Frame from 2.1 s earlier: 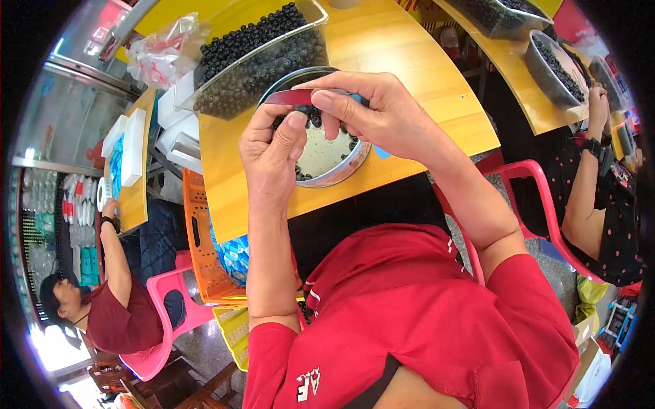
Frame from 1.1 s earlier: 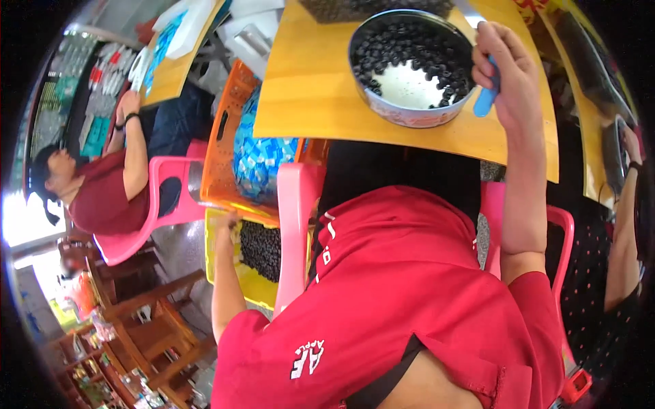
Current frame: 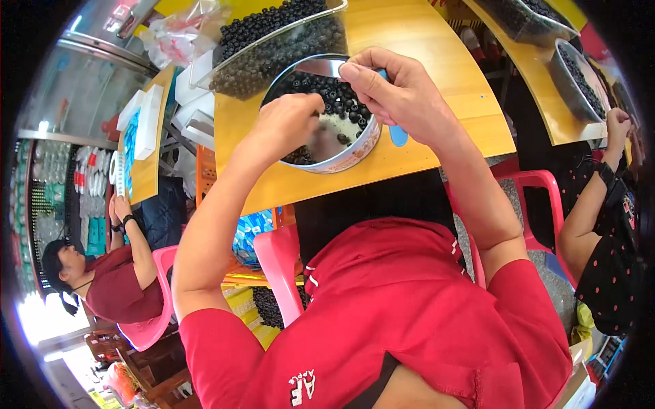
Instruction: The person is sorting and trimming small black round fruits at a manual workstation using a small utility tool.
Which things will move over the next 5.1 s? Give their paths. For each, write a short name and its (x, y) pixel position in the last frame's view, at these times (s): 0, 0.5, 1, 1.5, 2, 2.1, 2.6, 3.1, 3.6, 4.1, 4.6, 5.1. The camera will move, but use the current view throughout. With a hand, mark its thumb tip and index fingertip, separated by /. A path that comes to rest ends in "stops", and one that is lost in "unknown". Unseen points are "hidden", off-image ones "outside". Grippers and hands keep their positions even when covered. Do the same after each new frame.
small knife with blue handle: (363, 74) (363, 76) (358, 82) (354, 93) (351, 89) (351, 89) (351, 86) (349, 83) (346, 82) (345, 91) (349, 85) (347, 100)
small black round fruit: hidden (315, 96) (322, 101) (319, 112) (311, 93) (308, 93) (316, 100) (314, 103) (312, 107) (312, 105) (311, 111) (312, 115)
left hand: (312, 116)/(317, 105) (322, 108)/(318, 85) (327, 112)/(318, 92) (310, 116)/(323, 107) (318, 105)/(306, 86) (314, 101)/(302, 86) (322, 108)/(314, 95) (316, 108)/(312, 92) (312, 113)/(315, 94) (315, 116)/(311, 97) (313, 123)/(309, 101) (311, 123)/(305, 105)
right hand: (348, 67)/(347, 81) (337, 76)/(335, 78) (331, 84)/(334, 83) (333, 94)/(332, 96) (326, 96)/(324, 88) (325, 95)/(323, 88) (323, 89)/(324, 90) (314, 91)/(316, 81) (315, 94)/(313, 87) (318, 93)/(312, 82) (319, 98)/(315, 92) (326, 107)/(310, 98)

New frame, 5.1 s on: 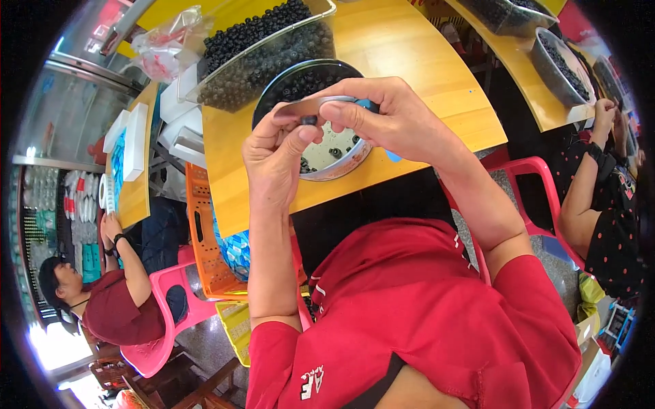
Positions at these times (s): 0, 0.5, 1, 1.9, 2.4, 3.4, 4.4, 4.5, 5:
small knife with blue handle: (346, 102) (380, 69) (385, 72) (359, 74) (347, 85) (340, 97) (379, 70) (378, 71) (378, 76)
small black round fruit: (309, 121) (290, 126) hidden hidden hidden hidden hidden hidden hidden
small black round fruit: hidden hidden hidden (320, 98) (314, 101) (306, 110) hidden hidden hidden
left hand: (309, 128)/(301, 111) (293, 99)/(309, 99) (334, 136)/(329, 127) (313, 103)/(316, 87) (315, 109)/(315, 94) (309, 117)/(305, 105) (288, 104)/(303, 102) (295, 106)/(306, 106) (313, 126)/(308, 116)
right hand: (326, 110)/(307, 103) (365, 67)/(348, 71) (368, 70)/(353, 70) (331, 73)/(324, 70) (320, 91)/(315, 84) (328, 95)/(310, 94) (366, 68)/(346, 70) (368, 67)/(347, 69) (359, 71)/(342, 73)

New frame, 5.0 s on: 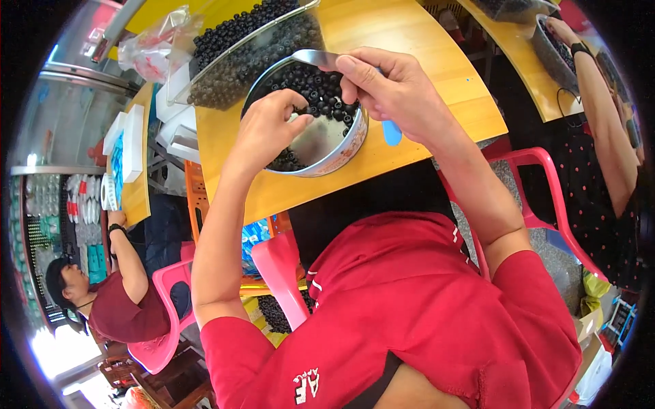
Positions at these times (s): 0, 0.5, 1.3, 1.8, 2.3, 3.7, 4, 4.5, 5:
small knife with blue handle: (362, 67) (344, 69) (336, 76) (332, 80) (329, 90) (392, 53) (392, 51) (372, 64) (353, 73)
small black round fruit: hidden (306, 92) (302, 101) (297, 99) (296, 105) hidden hidden hidden hidden
left hand: (302, 121)/(297, 111) (313, 104)/(301, 85) (310, 108)/(301, 94) (297, 109)/(296, 94) (303, 110)/(294, 95) (295, 109)/(293, 106) (297, 113)/(288, 106) (294, 109)/(287, 102) (295, 103)/(298, 87)
right hand: (341, 64)/(325, 67) (309, 82)/(303, 70) (308, 88)/(297, 78) (318, 81)/(304, 78) (314, 95)/(305, 89) (377, 50)/(372, 55) (382, 44)/(370, 52) (360, 53)/(348, 64) (313, 81)/(315, 78)

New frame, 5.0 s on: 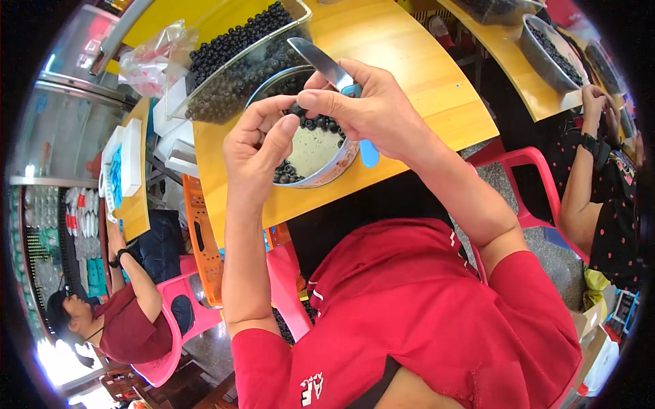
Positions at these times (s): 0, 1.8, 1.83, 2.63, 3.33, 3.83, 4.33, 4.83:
small knife with blue handle: (347, 86) (333, 96) (333, 96) (324, 121) (360, 81) (361, 84) (344, 85) (335, 91)
small black round fruit: (298, 109) (299, 131) (299, 130) (289, 128) hidden hidden hidden hidden
left hand: (292, 117)/(294, 101) (300, 135)/(300, 118) (300, 135)/(300, 118) (286, 136)/(288, 123) (265, 92)/(281, 99) (302, 107)/(296, 107) (297, 114)/(296, 100) (304, 118)/(298, 101)
right hand: (309, 95)/(311, 92) (302, 113)/(298, 111) (301, 113)/(297, 111) (308, 110)/(288, 117) (349, 66)/(325, 82) (350, 70)/(330, 87) (308, 93)/(304, 93) (302, 96)/(296, 96)

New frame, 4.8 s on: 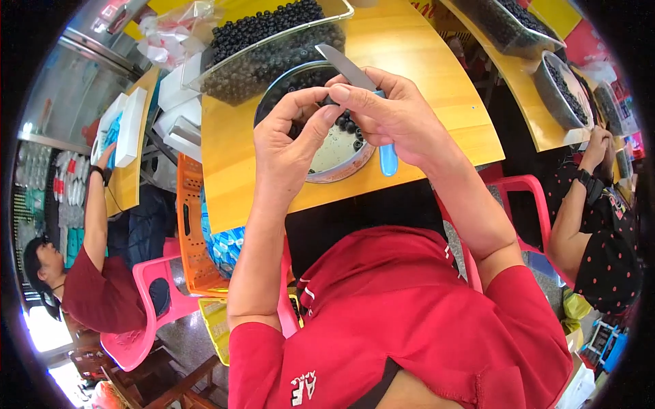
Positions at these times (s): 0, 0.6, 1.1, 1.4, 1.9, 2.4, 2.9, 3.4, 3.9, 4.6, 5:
small knife with blue handle: (372, 90) (358, 103) (360, 106) (368, 102) (365, 107) (376, 85) (377, 82) (391, 79) (396, 83) (393, 84) (376, 88)
small black round fruit: (333, 100) (327, 109) (326, 111) (332, 106) (327, 115) hidden hidden hidden hidden hidden hidden
left hand: (335, 110)/(331, 92) (323, 116)/(325, 102) (323, 118)/(324, 105) (329, 112)/(329, 99) (324, 122)/(322, 108) (168, 233)/(180, 240) (215, 282)/(210, 279) (287, 167)/(279, 151) (308, 108)/(308, 96) (316, 103)/(317, 87) (321, 115)/(323, 100)
right hand: (341, 87)/(331, 86) (347, 102)/(326, 93) (350, 103)/(323, 97) (358, 97)/(331, 92) (353, 105)/(332, 104) (371, 76)/(362, 78) (366, 75)/(357, 79) (382, 73)/(373, 76) (387, 75)/(377, 80) (383, 77)/(374, 84) (367, 81)/(361, 87)

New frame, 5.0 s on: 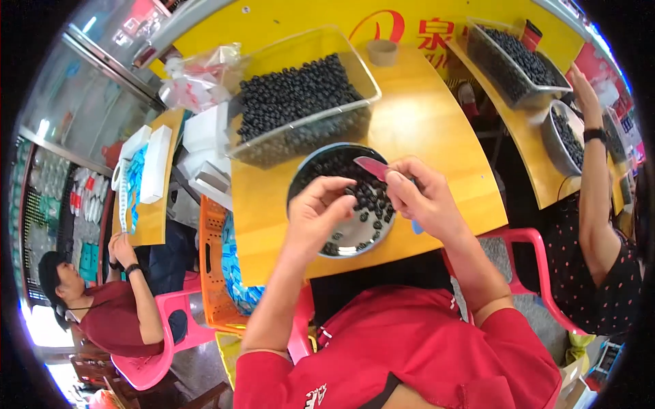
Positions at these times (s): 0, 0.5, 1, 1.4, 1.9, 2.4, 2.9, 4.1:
small knife with blue handle: (399, 181) (379, 168) (373, 149) (381, 157) (376, 168) (376, 175) (371, 183) (387, 175)
small black round fruit: hidden hidden (328, 210) (346, 202) (344, 187) (349, 191) (343, 185) hidden
left hand: (351, 199)/(352, 184) (356, 209)/(365, 193) (329, 216)/(326, 200) (346, 211)/(345, 194) (348, 198)/(343, 182) (351, 201)/(349, 184) (342, 190)/(341, 176) (337, 232)/(333, 223)
right hand: (393, 175)/(386, 179) (373, 164)/(367, 170) (367, 145)/(363, 154) (379, 150)/(371, 159) (357, 170)/(358, 173) (354, 176)/(358, 186) (363, 185)/(347, 169) (378, 177)/(364, 170)

